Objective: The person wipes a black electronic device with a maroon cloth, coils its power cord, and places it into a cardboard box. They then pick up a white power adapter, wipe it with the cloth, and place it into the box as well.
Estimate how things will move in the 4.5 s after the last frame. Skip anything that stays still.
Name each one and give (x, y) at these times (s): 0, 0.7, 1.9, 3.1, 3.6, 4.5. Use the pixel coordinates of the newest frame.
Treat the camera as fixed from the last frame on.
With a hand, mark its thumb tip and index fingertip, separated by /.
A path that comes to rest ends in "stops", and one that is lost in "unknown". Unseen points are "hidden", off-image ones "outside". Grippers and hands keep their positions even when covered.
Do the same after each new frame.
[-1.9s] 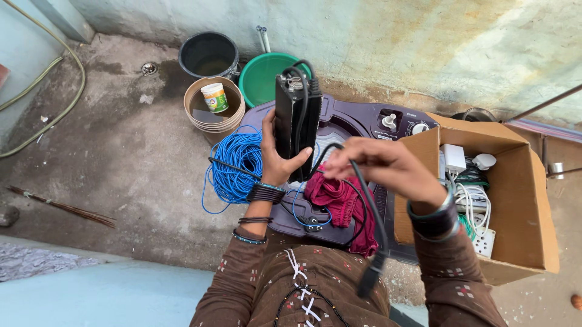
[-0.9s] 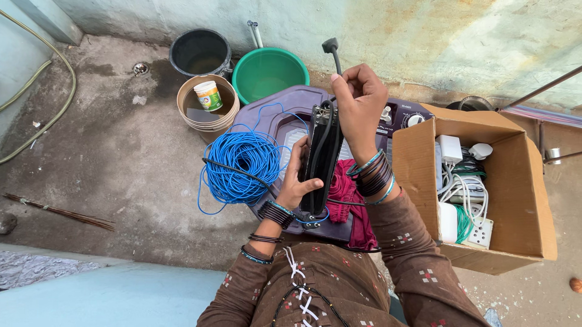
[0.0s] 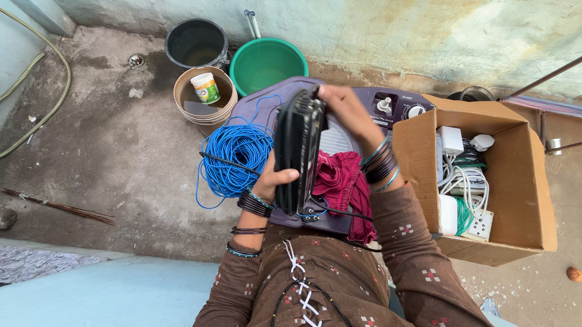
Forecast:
black power supply unit with cord: (299, 153) (294, 147) (236, 65) (316, 114) (316, 134) (304, 143)
left hand: (296, 174)/(297, 138) (291, 165)/(291, 132) (263, 74)/(210, 56) (324, 136)/(310, 92) (319, 151)/(322, 104) (301, 148)/(314, 125)
right hand: (319, 88)/(306, 101) (326, 108)/(321, 76) (331, 145)/(324, 135) (333, 116)/(327, 95) (320, 117)/(314, 94) (333, 102)/(338, 73)

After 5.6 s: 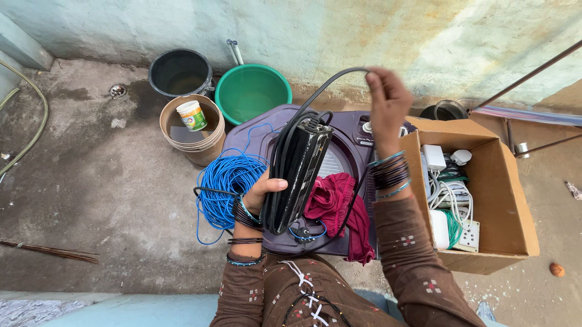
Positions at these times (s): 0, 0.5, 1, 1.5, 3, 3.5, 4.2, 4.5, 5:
black power supply unit with cord: (298, 174) (282, 159) (256, 131) (218, 92) (284, 170) (223, 154) (70, 231) (89, 230) (97, 221)
left hand: (283, 182)/(301, 164) (274, 168)/(287, 153) (255, 148)/(271, 120) (250, 109)/(190, 95) (291, 178)/(284, 142) (231, 164)/(208, 138) (83, 235)/(31, 222) (91, 244)/(35, 231) (110, 235)/(59, 209)
right hand: (369, 76)/(366, 76) (306, 166)/(303, 150) (314, 183)/(301, 180) (342, 172)/(330, 177) (286, 165)/(292, 116) (258, 187)/(257, 191) (171, 228)/(181, 240) (168, 242)/(180, 244) (166, 159)/(158, 166)

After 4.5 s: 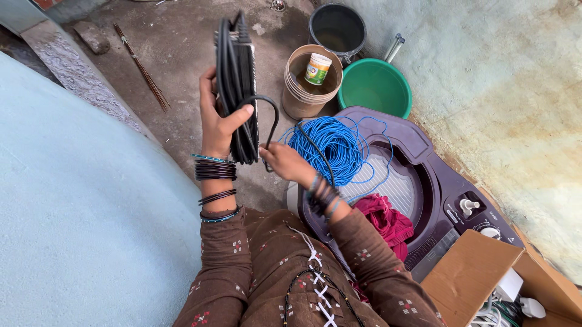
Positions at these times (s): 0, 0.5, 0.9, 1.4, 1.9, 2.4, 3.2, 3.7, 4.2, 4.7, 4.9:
black power supply unit with cord: (237, 95) (260, 95) (352, 147) (396, 178) (378, 150) (379, 140) (364, 115) (346, 106) (365, 116) (400, 131) (399, 124)
left hand: (247, 107)/(222, 66) (272, 113)/(254, 65) (350, 161)/(354, 113) (391, 195)/(410, 149) (372, 162)/(387, 148) (379, 153)/(410, 120) (367, 144)/(395, 108) (359, 134)/(333, 101) (380, 137)/(332, 97) (415, 165)/(376, 114) (418, 162)/(380, 108)
right hand: (263, 150)/(266, 159) (334, 91)/(320, 92) (528, 64)/(553, 59) (501, 108)/(506, 106) (409, 159)/(396, 162) (406, 179)/(394, 181) (375, 204)/(371, 207) (390, 221)/(400, 206) (408, 243)/(428, 213) (446, 206)/(457, 196) (447, 189)/(475, 192)

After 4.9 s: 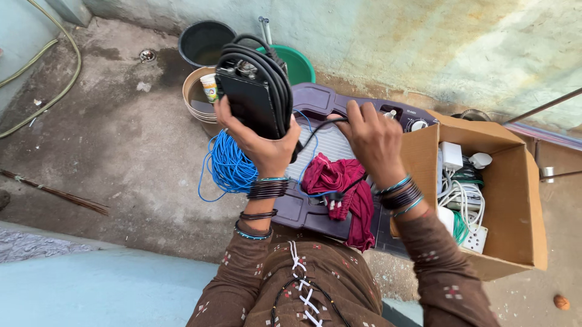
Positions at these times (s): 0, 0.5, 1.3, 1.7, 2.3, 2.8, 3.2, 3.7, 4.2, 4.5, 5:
black power supply unit with cord: (256, 95) (252, 94) (239, 113) (241, 127) (283, 126) (320, 143) (316, 139) (289, 134) (288, 132) (311, 139) (325, 151)
left hand: (292, 116)/(224, 94) (289, 112)/(224, 89) (251, 115)/(214, 110) (231, 118)/(240, 118) (295, 131)/(263, 109) (330, 146)/(306, 114) (318, 140)/(297, 117) (282, 120)/(276, 125) (287, 120)/(273, 124) (316, 133)/(298, 120) (307, 148)/(319, 127)
right hand: (333, 120)/(353, 108) (329, 133)/(354, 122) (347, 197)/(357, 160) (383, 213)/(378, 166) (343, 133)/(365, 126) (314, 106)/(328, 101) (319, 120)/(327, 105) (354, 123)/(355, 131) (328, 124)/(337, 128) (319, 78)/(328, 66) (318, 74)/(317, 51)

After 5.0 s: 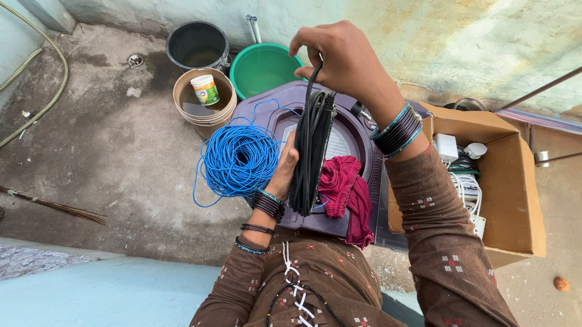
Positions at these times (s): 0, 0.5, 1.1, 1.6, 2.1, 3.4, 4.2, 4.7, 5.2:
black power supply unit with cord: (312, 153) (312, 163) (308, 174) (282, 162) (256, 149) (319, 129) (470, 162) (532, 178) (505, 182)
left hand: (293, 151)/(307, 127) (304, 174)/(308, 142) (290, 181)/(305, 153) (255, 168)/(288, 156) (223, 154)/(256, 133) (302, 147)/(323, 134) (466, 163)/(461, 128) (448, 151)/(451, 134) (425, 158)/(446, 143)
right hand: (299, 76)/(295, 52) (303, 93)/(298, 74) (320, 112)/(304, 90) (320, 121)/(314, 119) (300, 140)/(291, 129) (290, 166)/(360, 109) (448, 192)/(446, 161) (565, 188)/(507, 160) (522, 192)/(481, 183)

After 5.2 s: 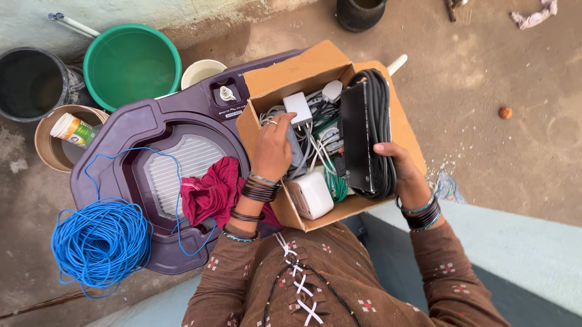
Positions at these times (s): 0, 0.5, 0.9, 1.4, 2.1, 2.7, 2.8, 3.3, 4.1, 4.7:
black power supply unit with cord: (366, 134) (348, 153) (300, 158) (271, 156) (266, 153) (293, 155) (307, 153) (373, 158) (359, 182) (410, 150)
white device with display screen: (311, 195) (311, 195) (311, 195) (311, 195) (311, 195) (311, 195) (311, 195) (323, 213) (316, 110) (325, 139)
left hand: (281, 140)/(293, 114) (270, 135)/(275, 116) (246, 146)/(245, 120) (240, 145)/(232, 122) (237, 145)/(236, 132) (240, 148)/(242, 134) (248, 152)/(253, 135) (323, 198)/(327, 193) (321, 123)/(301, 96) (315, 167)/(316, 123)
right hand: (378, 147)/(349, 139) (344, 173)/(343, 139) (294, 183)/(312, 123) (262, 180)/(288, 125) (255, 181)/(283, 127) (282, 180)/(312, 123) (298, 182)/(328, 124) (371, 190)/(384, 137) (381, 216)/(358, 153) (405, 196)/(407, 150)

